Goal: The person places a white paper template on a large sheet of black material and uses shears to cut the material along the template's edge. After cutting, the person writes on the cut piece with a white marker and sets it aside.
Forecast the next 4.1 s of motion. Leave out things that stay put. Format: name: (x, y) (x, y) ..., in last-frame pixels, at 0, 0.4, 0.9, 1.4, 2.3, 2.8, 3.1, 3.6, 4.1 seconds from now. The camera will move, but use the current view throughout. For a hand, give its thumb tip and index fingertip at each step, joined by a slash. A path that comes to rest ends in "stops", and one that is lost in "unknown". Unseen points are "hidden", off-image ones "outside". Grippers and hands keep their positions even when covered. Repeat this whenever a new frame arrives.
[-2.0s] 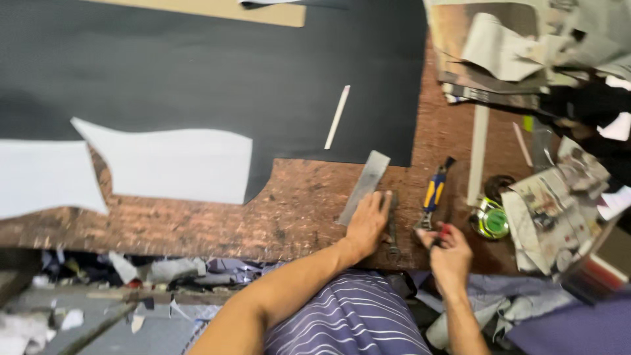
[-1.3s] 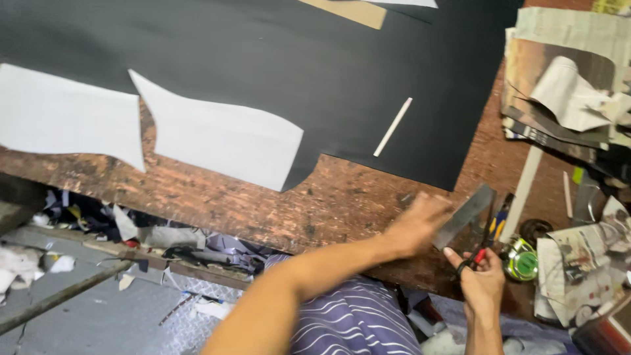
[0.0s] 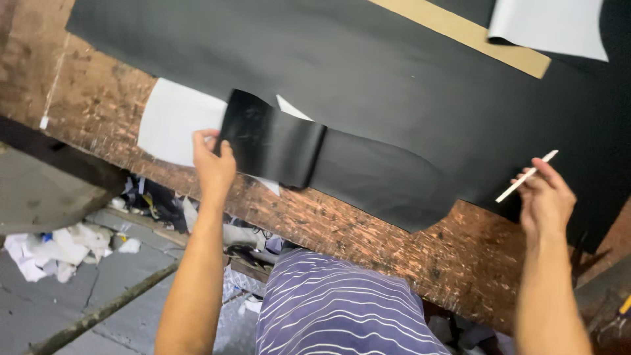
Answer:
white marker pencil: (527, 176) (407, 190) (366, 182) (376, 190) (390, 204) (397, 207) (407, 206) (498, 221) (415, 212)
white-backed curved piece with long pointed tip: (276, 143) (279, 145) (295, 138) (298, 139) (296, 138) (296, 139) (298, 139) (353, 165) (374, 174)
left hand: (226, 143)/(216, 132) (251, 164)/(251, 125) (332, 182)/(328, 145) (333, 182)/(328, 144) (333, 181)/(328, 144) (333, 181)/(328, 143) (333, 182)/(328, 145) (401, 195)/(414, 164) (338, 186)/(329, 152)
right hand: (524, 170)/(531, 151) (394, 174)/(384, 179) (354, 173)/(354, 162) (359, 178)/(358, 171) (375, 191)/(374, 185) (385, 193)/(383, 189) (391, 195)/(389, 194) (484, 195)/(482, 188) (398, 196)/(396, 189)

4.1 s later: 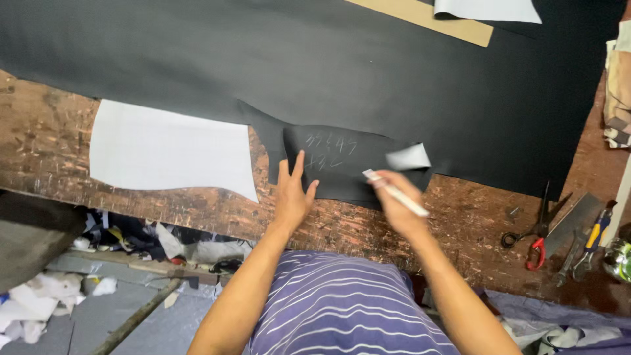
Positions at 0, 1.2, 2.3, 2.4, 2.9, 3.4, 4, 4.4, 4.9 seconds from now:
white marker pencil: (396, 193) (383, 197) (431, 194) (431, 192) (411, 179) (443, 197) (570, 281) outside outside
white-backed curved piece with long pointed tip: (350, 163) (356, 164) (324, 158) (330, 161) (327, 160) (367, 174) (496, 232) (620, 267) (622, 249)
black curved cut piece: (274, 143) (274, 143) (274, 143) (276, 149) (285, 182) (329, 200) (487, 259) outside outside
white-backed wide curved piece: (170, 149) (170, 149) (170, 149) (170, 149) (159, 143) (223, 166) (360, 165) (386, 176) (386, 176)
folded white-backed cut piece: (487, 9) (487, 9) (487, 9) (487, 9) (487, 9) (487, 9) (487, 9) (487, 9) outside
left hand: (317, 181)/(302, 149) (315, 183)/(303, 153) (360, 189)/(353, 153) (309, 157)/(293, 128) (229, 162)/(213, 137) (249, 171)/(228, 157) (397, 153)/(398, 144) (482, 90)/(505, 59) outside
right hand: (378, 180)/(375, 173) (366, 191)/(363, 185) (418, 180)/(420, 171) (415, 180)/(422, 171) (376, 180)/(416, 159) (420, 194)/(434, 182) (547, 263)/(568, 250) outside outside

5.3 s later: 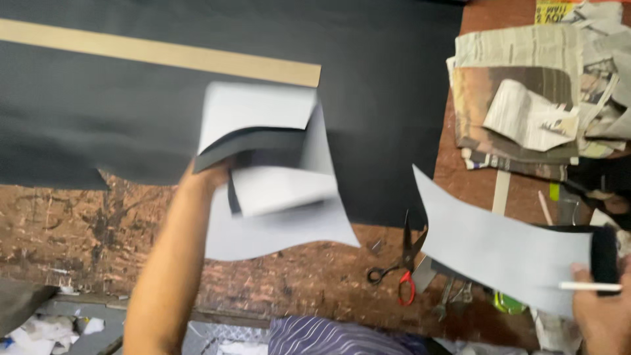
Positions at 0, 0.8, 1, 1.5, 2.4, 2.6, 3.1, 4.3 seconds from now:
white marker pencil: (591, 287) (392, 268) (420, 292) (404, 309) (337, 226) (345, 233) (355, 263) (547, 300)
black curved cut piece: (596, 247) (593, 267) (592, 272) (590, 284) stops
white-backed wide curved piece: (276, 227) (276, 227) (276, 227) (276, 227) (290, 224) (293, 224) (322, 241) (476, 292)
folded white-backed cut piece: (264, 143) (306, 197) (315, 222) (255, 191) (275, 204) (288, 212) (328, 245) (485, 293)
left hand: (242, 132)/(247, 130) (293, 212)/(301, 163) (239, 211)/(262, 158) (237, 225)/(258, 208) (243, 239)/(226, 225) (253, 244)/(249, 229) (336, 294)/(334, 259) (426, 243)/(446, 245)
right hand: (578, 268)/(619, 265) (366, 250)/(377, 228) (393, 269)/(409, 250) (384, 292)/(397, 273) (314, 222)/(345, 201) (321, 227)/(345, 212) (345, 254)/(352, 247) (507, 301)/(491, 271)

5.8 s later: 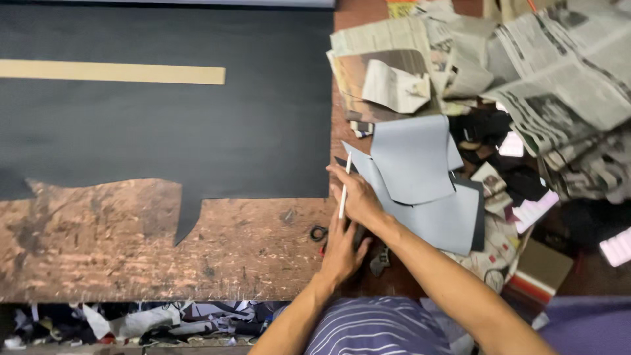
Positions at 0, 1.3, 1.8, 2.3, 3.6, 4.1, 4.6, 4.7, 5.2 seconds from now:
white marker pencil: (345, 186) (264, 121) (262, 139) (259, 157) hidden hidden (319, 218) (318, 221) (314, 222)
large black sheet on a roll: (138, 108) (165, 123) (175, 125) (147, 159) (109, 179) (108, 160) (94, 112) (147, 97) (147, 97)
long tan cardboard strip: (108, 72) (108, 72) (108, 72) (108, 72) (108, 72) (108, 72) (108, 72) (68, 154) (89, 69)
left hand: (366, 240)/(357, 214) outside outside outside (74, 109)/(52, 73) (105, 42)/outside (115, 85)/(96, 61) (95, 135)/(63, 117) (98, 66)/(75, 44)
right hand: (332, 188)/(329, 167) (252, 112)/(262, 100) unknown

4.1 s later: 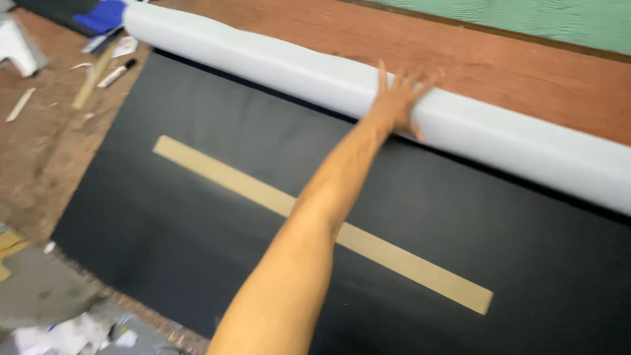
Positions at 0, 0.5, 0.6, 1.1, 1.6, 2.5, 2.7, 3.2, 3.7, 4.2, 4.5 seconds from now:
large black sheet on a roll: (315, 227) (350, 195) (410, 199) (410, 199) (410, 199) (464, 178) (463, 181) (432, 202) (399, 203) (395, 207) (395, 207)
long tan cardboard strip: (317, 221) (317, 221) (312, 216) (355, 121) (398, 85) (392, 78) stops
left hand: (425, 146)/(453, 61) (411, 197)/(408, 167) (352, 233)/(332, 204) (370, 143)/(355, 110) (411, 100)/(389, 67) (489, 57)/outside (489, 62)/outside (399, 172)/(397, 142) (336, 262)/(336, 233) (301, 273)/(291, 246) (218, 301)/(183, 304)

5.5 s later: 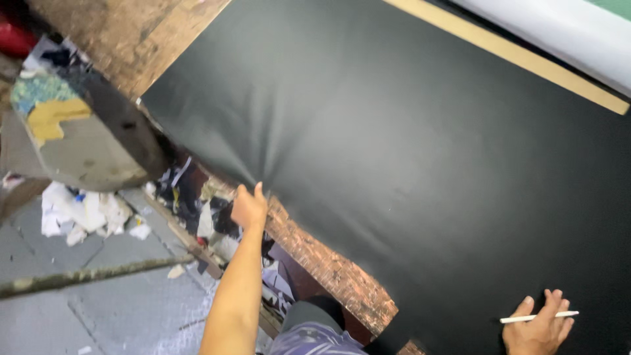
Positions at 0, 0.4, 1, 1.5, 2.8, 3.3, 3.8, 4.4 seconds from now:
white marker pencil: (539, 317) (545, 329) outside outside outside outside outside outside
large black sheet on a roll: (394, 158) (376, 143) (370, 130) stops
left hand: (260, 177)/(245, 187) (269, 181)/(247, 185) (432, 262)/(427, 245) outside (537, 301)/(521, 268) outside/(596, 338) outside/(560, 335) (555, 349)/(552, 313)
right hand: (526, 294)/(554, 290) (536, 311)/(559, 301) outside outside outside outside outside outside

